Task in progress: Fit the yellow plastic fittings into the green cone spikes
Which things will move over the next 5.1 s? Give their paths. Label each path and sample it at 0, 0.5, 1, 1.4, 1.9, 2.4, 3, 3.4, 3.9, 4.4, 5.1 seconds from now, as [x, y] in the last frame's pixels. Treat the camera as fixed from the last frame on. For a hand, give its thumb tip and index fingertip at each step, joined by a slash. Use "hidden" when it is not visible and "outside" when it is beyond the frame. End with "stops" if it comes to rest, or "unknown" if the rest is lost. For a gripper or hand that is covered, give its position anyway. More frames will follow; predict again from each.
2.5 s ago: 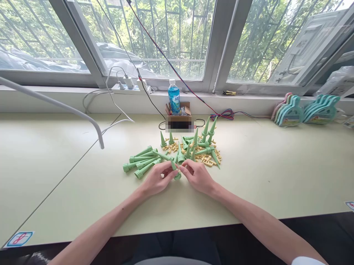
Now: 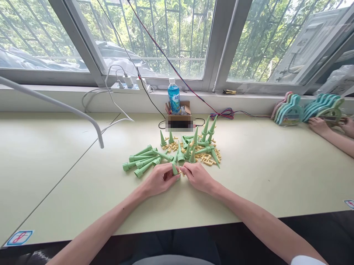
right hand: [182, 167]/[188, 176] [179, 168]/[180, 169] [181, 168]/[184, 176] [182, 167]/[189, 177] [181, 171]/[179, 169] [182, 172]/[178, 171] [182, 170]/[185, 178] [181, 168]/[185, 179] [180, 171]/[177, 168] [180, 171]/[177, 169] [181, 168]/[186, 178]

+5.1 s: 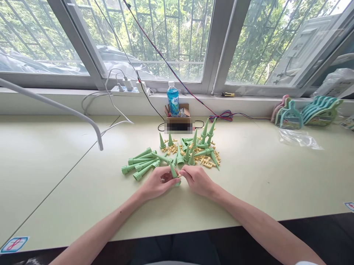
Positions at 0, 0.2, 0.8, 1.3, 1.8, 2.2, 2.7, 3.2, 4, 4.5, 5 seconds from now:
right hand: [181, 170]/[186, 181] [181, 171]/[188, 182] [180, 172]/[177, 171] [182, 172]/[181, 177] [182, 171]/[188, 180] [180, 170]/[186, 180] [180, 171]/[183, 178] [182, 170]/[189, 181] [182, 172]/[178, 173] [182, 174]/[178, 175] [183, 175]/[181, 179]

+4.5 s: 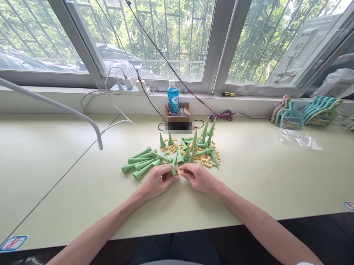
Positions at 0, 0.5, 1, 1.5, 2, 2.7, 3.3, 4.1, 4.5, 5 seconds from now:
right hand: [182, 174]/[178, 174] [183, 174]/[181, 178] [183, 173]/[185, 180] [180, 171]/[182, 177] [180, 172]/[178, 170] [182, 170]/[185, 178] [181, 171]/[181, 175] [181, 174]/[177, 174] [182, 173]/[179, 175] [182, 175]/[179, 176]

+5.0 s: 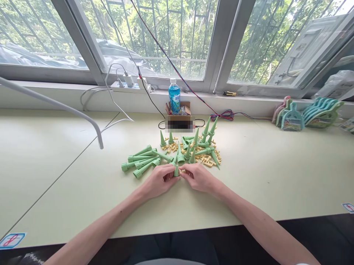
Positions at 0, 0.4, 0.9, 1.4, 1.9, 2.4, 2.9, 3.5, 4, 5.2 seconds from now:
left hand: [178, 176]/[173, 181] [179, 176]/[172, 181] [179, 176]/[176, 180] [180, 176]/[177, 180] [180, 177]/[181, 177] [179, 175]/[179, 175] [179, 175]/[177, 177] [179, 175]/[175, 179] [180, 170]/[179, 171] [177, 176]/[177, 177]
right hand: [182, 174]/[179, 175] [183, 176]/[178, 174] [186, 176]/[180, 175] [186, 175]/[185, 180] [186, 176]/[185, 181] [183, 174]/[183, 178] [183, 170]/[179, 173] [182, 169]/[181, 173] [182, 171]/[179, 169] [181, 173]/[178, 171]

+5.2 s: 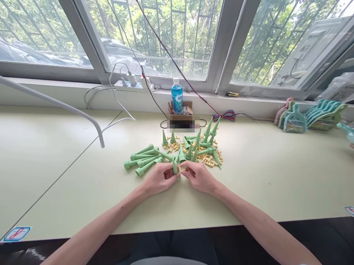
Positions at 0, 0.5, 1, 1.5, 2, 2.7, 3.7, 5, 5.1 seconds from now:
right hand: [183, 172]/[179, 170] [183, 170]/[186, 179] [183, 166]/[189, 178] [182, 171]/[178, 167] [182, 169]/[184, 176] [182, 171]/[179, 169] [184, 168]/[187, 179] [183, 168]/[188, 176] [183, 168]/[191, 178]

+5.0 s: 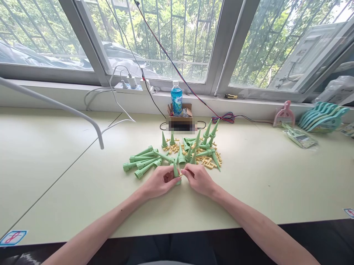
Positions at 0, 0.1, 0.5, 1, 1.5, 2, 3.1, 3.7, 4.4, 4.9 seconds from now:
right hand: [183, 170]/[188, 178] [183, 170]/[191, 180] [182, 171]/[183, 175] [182, 173]/[181, 177] [183, 172]/[186, 181] [182, 170]/[185, 179] [181, 169]/[183, 175] [182, 172]/[179, 175] [181, 171]/[180, 177] [183, 170]/[189, 180]

